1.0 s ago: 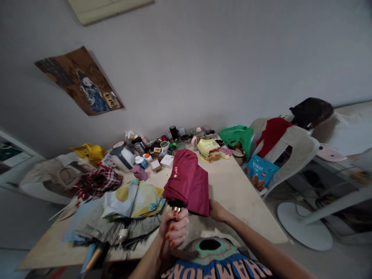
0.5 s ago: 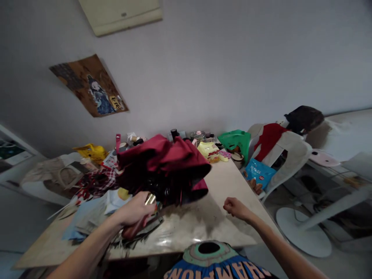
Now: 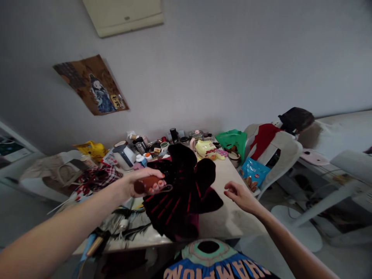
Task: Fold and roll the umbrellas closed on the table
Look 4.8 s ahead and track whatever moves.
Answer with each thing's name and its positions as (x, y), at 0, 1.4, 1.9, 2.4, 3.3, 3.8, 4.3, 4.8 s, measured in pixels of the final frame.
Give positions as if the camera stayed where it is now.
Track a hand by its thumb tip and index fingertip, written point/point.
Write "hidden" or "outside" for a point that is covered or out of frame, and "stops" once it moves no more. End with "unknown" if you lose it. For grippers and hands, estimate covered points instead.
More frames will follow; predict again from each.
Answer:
maroon folding umbrella: hidden (195, 185) (205, 197) (210, 192) (217, 185) (210, 191) (211, 192) (212, 194)
right hand: (226, 191)/(225, 192) (223, 182)/(225, 169) (203, 185)/(199, 178) unknown

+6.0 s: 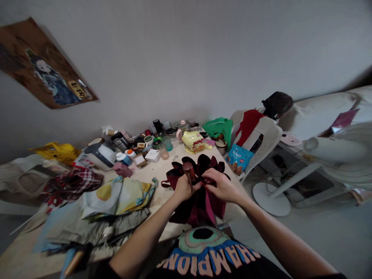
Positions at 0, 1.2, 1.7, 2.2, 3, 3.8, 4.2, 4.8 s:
left hand: (201, 184)/(198, 178) (207, 197)/(204, 183) (207, 194)/(203, 182) (207, 203)/(200, 175) (185, 185)/(188, 176) (194, 187)/(199, 180) (195, 183)/(191, 169) (189, 200)/(189, 188)
right hand: (210, 183)/(203, 177) (207, 187)/(205, 171) (211, 187)/(201, 182) (202, 202)/(197, 176) (198, 188)/(200, 183) (197, 188)/(199, 182) (194, 187)/(197, 182) (201, 176)/(203, 173)

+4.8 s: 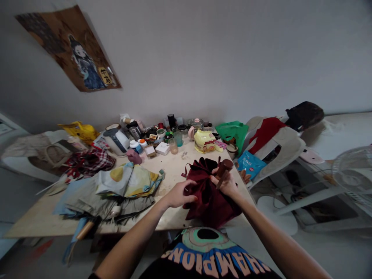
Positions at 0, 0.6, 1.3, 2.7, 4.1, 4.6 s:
left hand: (196, 197)/(198, 186) (194, 205)/(193, 195) (182, 182)/(185, 178) (188, 181)/(194, 177) (193, 186)/(196, 184) (195, 180)/(197, 181)
right hand: (211, 176)/(214, 174) (206, 179)/(209, 177) (204, 177)/(206, 175) (205, 180)/(205, 176) (199, 184)/(202, 181) (200, 184)/(203, 182)

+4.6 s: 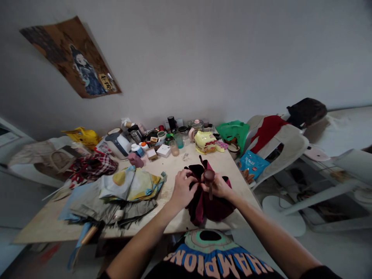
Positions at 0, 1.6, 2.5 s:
maroon folding umbrella: (208, 192) (189, 165) (184, 161)
left hand: (197, 182)/(198, 183) (191, 188)/(195, 187) (188, 188)/(188, 191)
right hand: (201, 186)/(205, 184) (192, 219)/(184, 208) (218, 176)/(213, 167)

